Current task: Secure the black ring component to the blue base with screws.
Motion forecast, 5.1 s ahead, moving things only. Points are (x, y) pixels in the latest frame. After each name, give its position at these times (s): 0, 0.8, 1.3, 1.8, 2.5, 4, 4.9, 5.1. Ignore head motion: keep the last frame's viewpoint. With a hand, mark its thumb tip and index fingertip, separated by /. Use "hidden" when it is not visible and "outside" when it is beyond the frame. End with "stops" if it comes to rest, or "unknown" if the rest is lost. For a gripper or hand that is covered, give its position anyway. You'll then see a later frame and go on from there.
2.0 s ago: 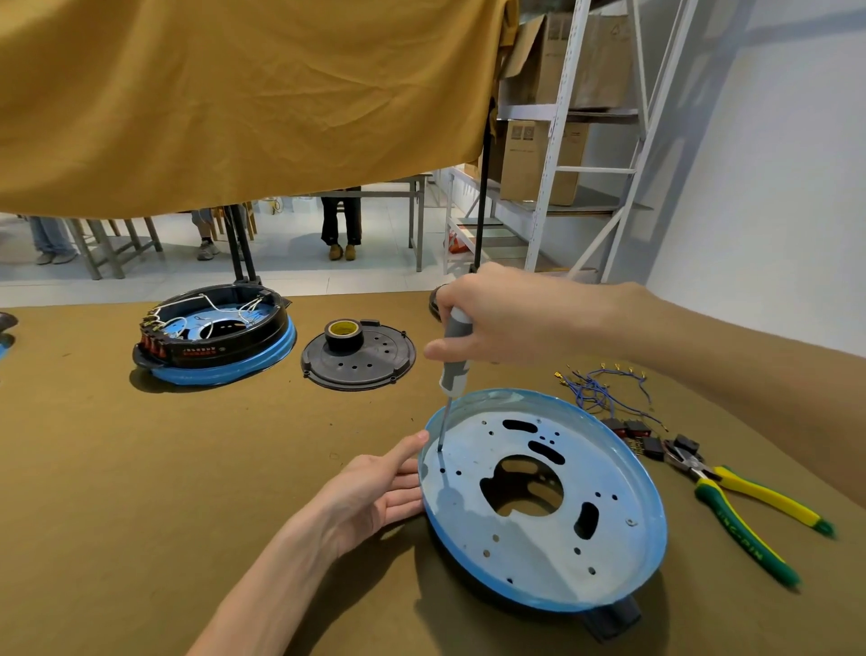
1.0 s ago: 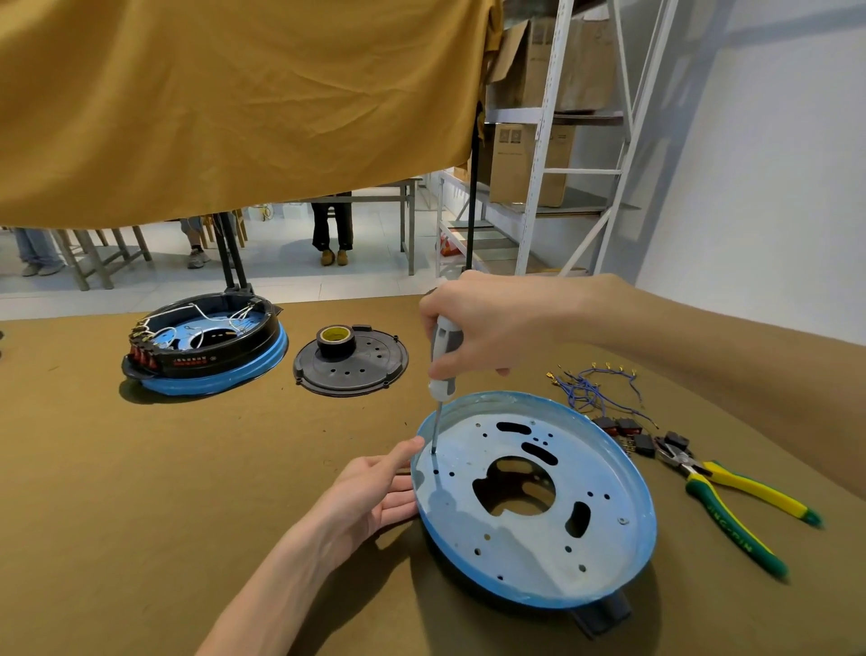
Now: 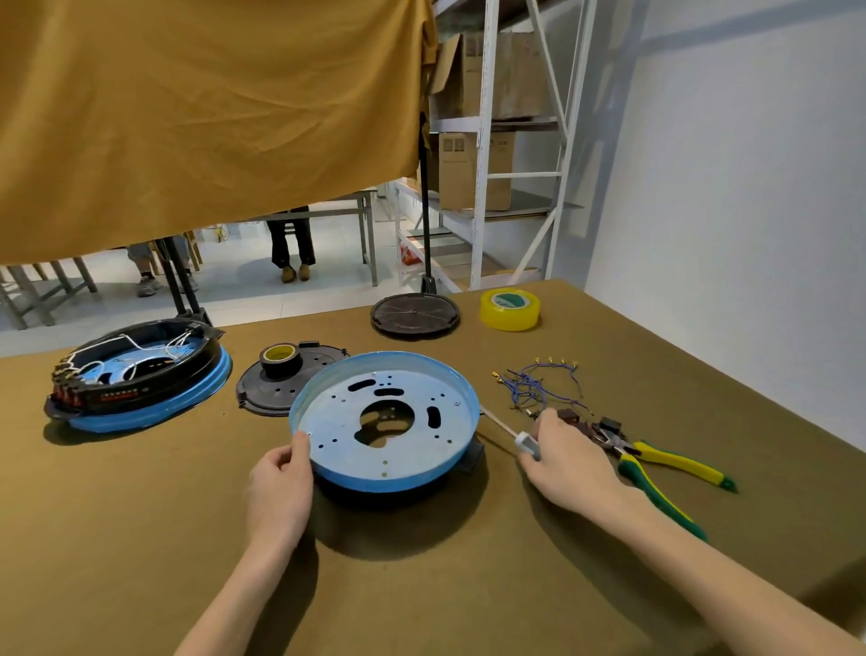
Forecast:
blue base with black ring: (386, 423) (385, 420) (369, 390) (388, 433) (392, 451) (319, 409) (374, 413) (371, 412)
small metal nut: hidden hidden hidden (387, 359) (325, 378) hidden hidden hidden
left hand: (299, 429)/(297, 440) (405, 491)/(397, 471) (352, 405)/(348, 392) (301, 367)/(328, 393) (301, 405)/(332, 415) (392, 408)/(376, 401) (382, 444)/(378, 461) (366, 443)/(366, 470)
right hand: (519, 442)/(536, 433) (516, 386)/(515, 392) (494, 376)/(488, 383) (398, 356)/(391, 367) (340, 382)/(331, 377) (417, 366)/(403, 428) (386, 441)/(383, 482) (363, 452)/(376, 480)

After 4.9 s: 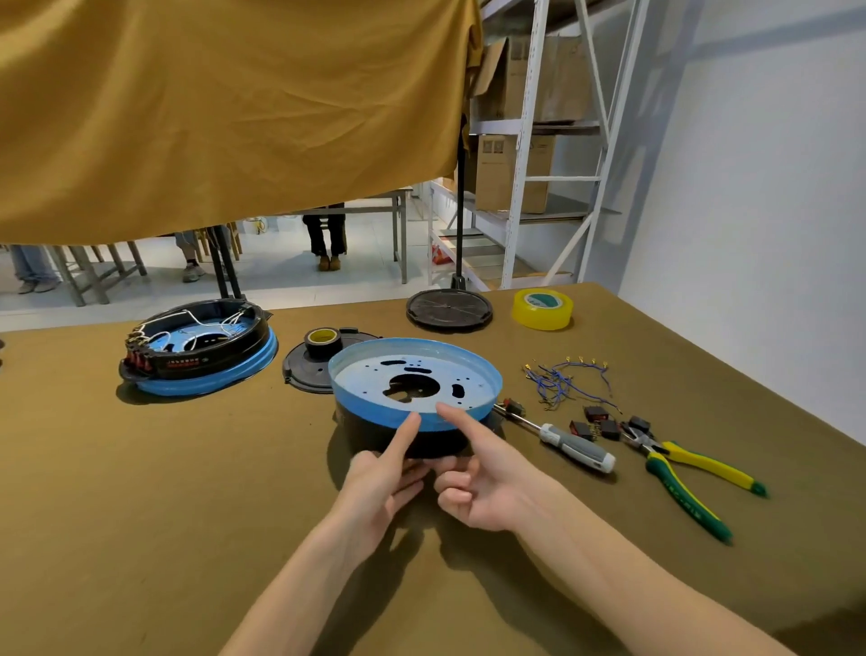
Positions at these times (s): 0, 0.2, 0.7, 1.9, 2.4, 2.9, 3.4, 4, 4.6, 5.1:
blue base with black ring: (415, 392) (412, 392) (405, 385) (422, 388) (421, 389) (448, 404) (451, 406) (468, 433) stops
small silver screw: hidden hidden hidden hidden (521, 364) (381, 409) (378, 418) (378, 426) (383, 427) (387, 428)
left hand: (423, 419)/(414, 439) (408, 419)/(403, 446) (398, 414)/(389, 444) (361, 392)/(365, 438) (365, 394)/(356, 420) (365, 398)/(373, 432) (372, 406)/(381, 435) (375, 413)/(391, 441) stops
right hand: (427, 416)/(420, 457) (405, 425)/(413, 455) (398, 421)/(405, 451) (509, 398)/(514, 397) (522, 349)/(525, 339) (384, 393)/(384, 390) (376, 415)/(368, 418) (378, 419)/(381, 426) (379, 427)/(376, 432) (386, 426)/(378, 421)

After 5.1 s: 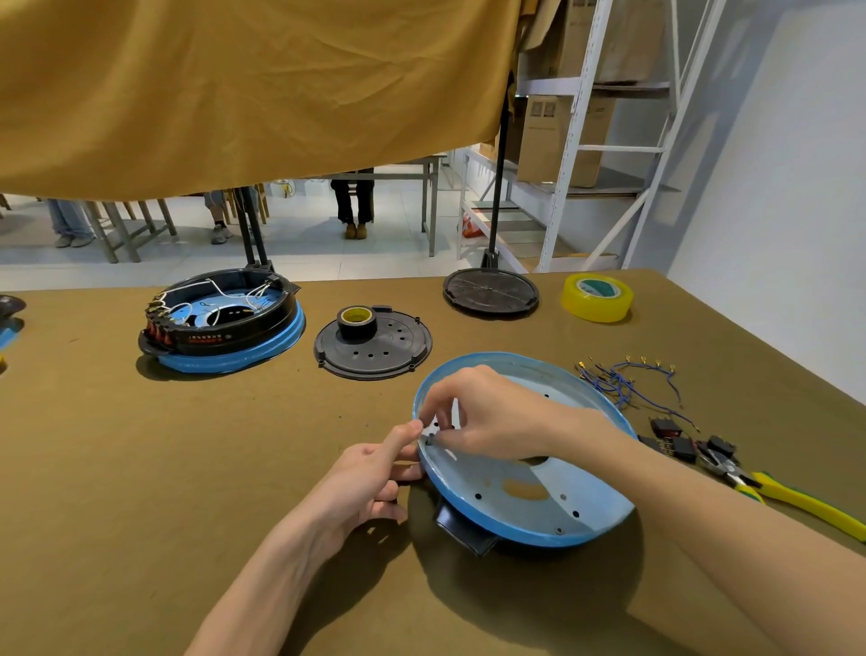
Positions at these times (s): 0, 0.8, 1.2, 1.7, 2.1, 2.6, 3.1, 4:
blue base with black ring: (526, 452) (528, 454) (530, 453) (531, 455) (536, 464) (546, 494) stops
small silver screw: (430, 437) (428, 439) (426, 439) (425, 443) (424, 446) (432, 451) (435, 453) (435, 457)
left hand: (422, 416)/(428, 452) (420, 419)/(425, 450) (425, 421)/(429, 457) (427, 421)/(434, 457) (422, 426)/(429, 458) (431, 428)/(439, 462) (432, 433)/(442, 468) (426, 438)/(439, 461)
right hand: (429, 435)/(420, 428) (422, 434)/(421, 444) (425, 432)/(422, 440) (424, 436)/(428, 442) (421, 437)/(425, 443) (432, 444)/(433, 448) (429, 444)/(440, 449) (431, 444)/(440, 453)

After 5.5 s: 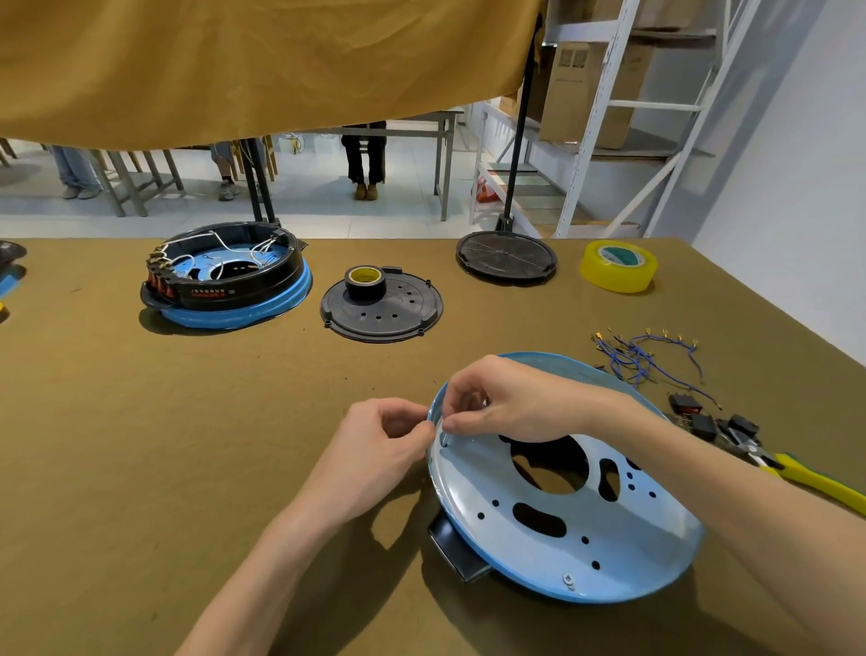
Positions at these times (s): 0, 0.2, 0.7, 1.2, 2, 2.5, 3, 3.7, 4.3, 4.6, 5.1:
small silver screw: (445, 438) (445, 439) (450, 430) (462, 398) hidden hidden (450, 410) (447, 432) (448, 438) stops
left hand: (435, 418)/(453, 416) (437, 416)/(451, 411) (436, 414)/(459, 411) (437, 414)/(455, 405) (455, 445)/(475, 390) (462, 470)/(475, 388) (448, 415)/(471, 396) (439, 425)/(466, 412) (440, 422)/(468, 409) (441, 419)/(469, 404) (439, 412)/(473, 407)
right hand: (440, 419)/(448, 427) (443, 422)/(450, 429) (449, 413)/(452, 419) (463, 382)/(463, 388) (479, 358)/(466, 357) (470, 374)/(450, 382) (457, 407)/(454, 400) (451, 431)/(446, 431) (451, 434)/(449, 435) (448, 420)/(451, 423) (447, 432)/(461, 433)

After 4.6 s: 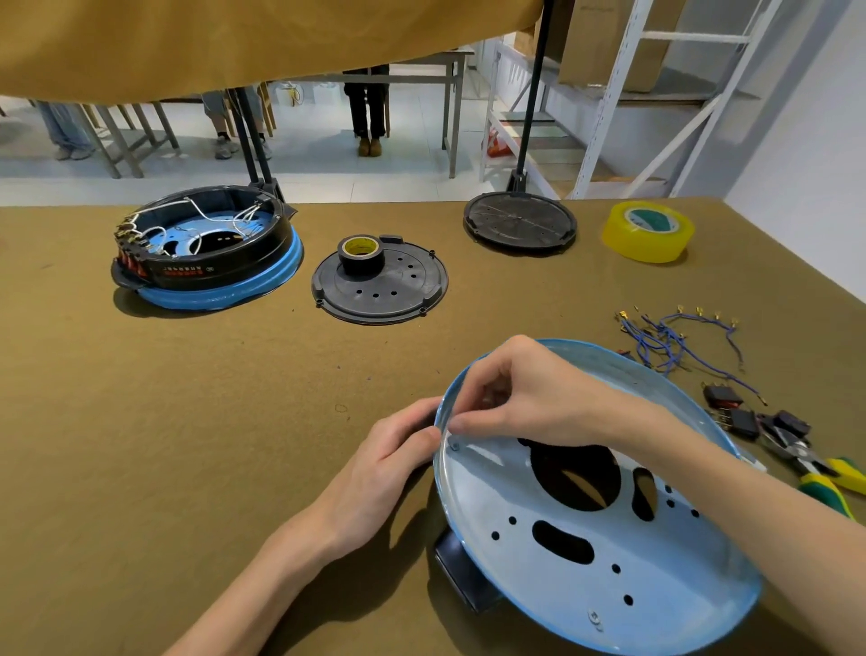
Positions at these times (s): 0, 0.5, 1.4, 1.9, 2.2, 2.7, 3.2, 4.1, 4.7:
blue base with black ring: (594, 498) (586, 491) (568, 468) (581, 481) (584, 482) (585, 482) (599, 482) (652, 504) (691, 508)
gray and white screwdriver: hidden hidden (747, 446) (634, 338) (527, 350) (492, 362) (524, 326) (637, 291) (772, 304)
small silver screw: (453, 444) (456, 450) (460, 457) (463, 462) (463, 462) (463, 462) (463, 462) (463, 462) hidden
left hand: (442, 424)/(475, 404) (440, 417)/(479, 409) (455, 437)/(467, 445) (434, 407)/(476, 425) (432, 433)/(469, 447) (445, 442)/(472, 452) (459, 436)/(488, 427) (521, 406)/(519, 438) (570, 391)/(548, 422)
right hand: (450, 424)/(454, 428) (450, 438)/(466, 439) (738, 444)/(757, 432) (703, 245)/(692, 265) (554, 261)/(559, 267) (485, 295)/(503, 285) (485, 331)/(486, 365) (592, 298)/(613, 281) (597, 353)/(623, 363)

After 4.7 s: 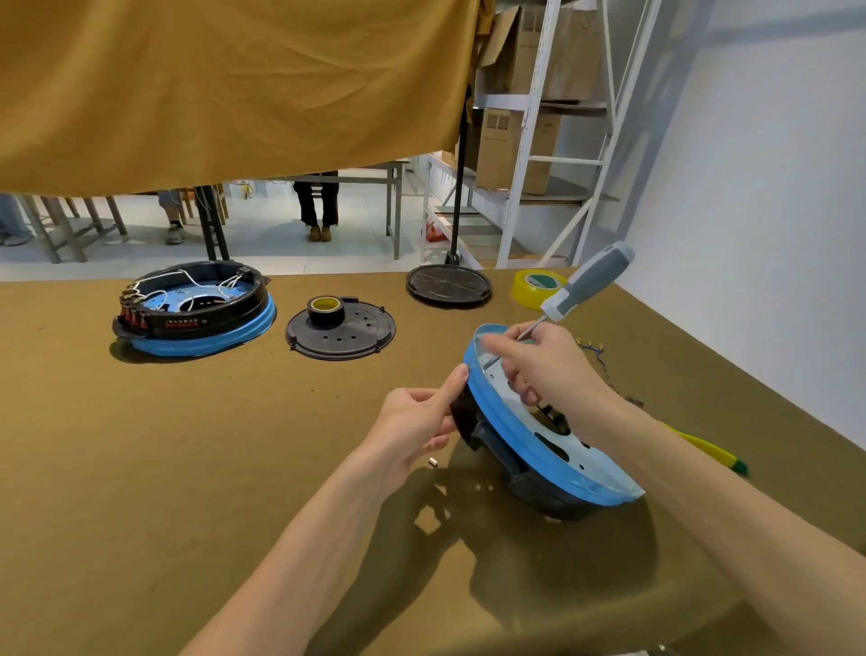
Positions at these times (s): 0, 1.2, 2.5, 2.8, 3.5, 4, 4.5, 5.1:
blue base with black ring: (544, 426) (555, 420) (543, 392) (518, 389) (404, 405) (440, 405) (467, 411) (469, 413)
gray and white screwdriver: (559, 303) (577, 281) (631, 306) (618, 293) (380, 261) (384, 275) (413, 311) (410, 320)
small metal nut: (433, 461) hidden (513, 316) (474, 311) hidden hidden hidden hidden
left hand: (470, 364)/(465, 396) (444, 437)/(445, 436) (502, 322)/(509, 302) (466, 319)/(467, 299) (341, 349)/(325, 363) (369, 366)/(348, 356) (390, 384)/(369, 383) (386, 401)/(383, 396)
right hand: (481, 338)/(497, 344) (485, 357)/(514, 323) (567, 317)/(553, 307) (521, 310)/(536, 298) (351, 282)/(343, 321) (361, 311)/(357, 307) (407, 267)/(417, 285) (389, 266)/(415, 273)

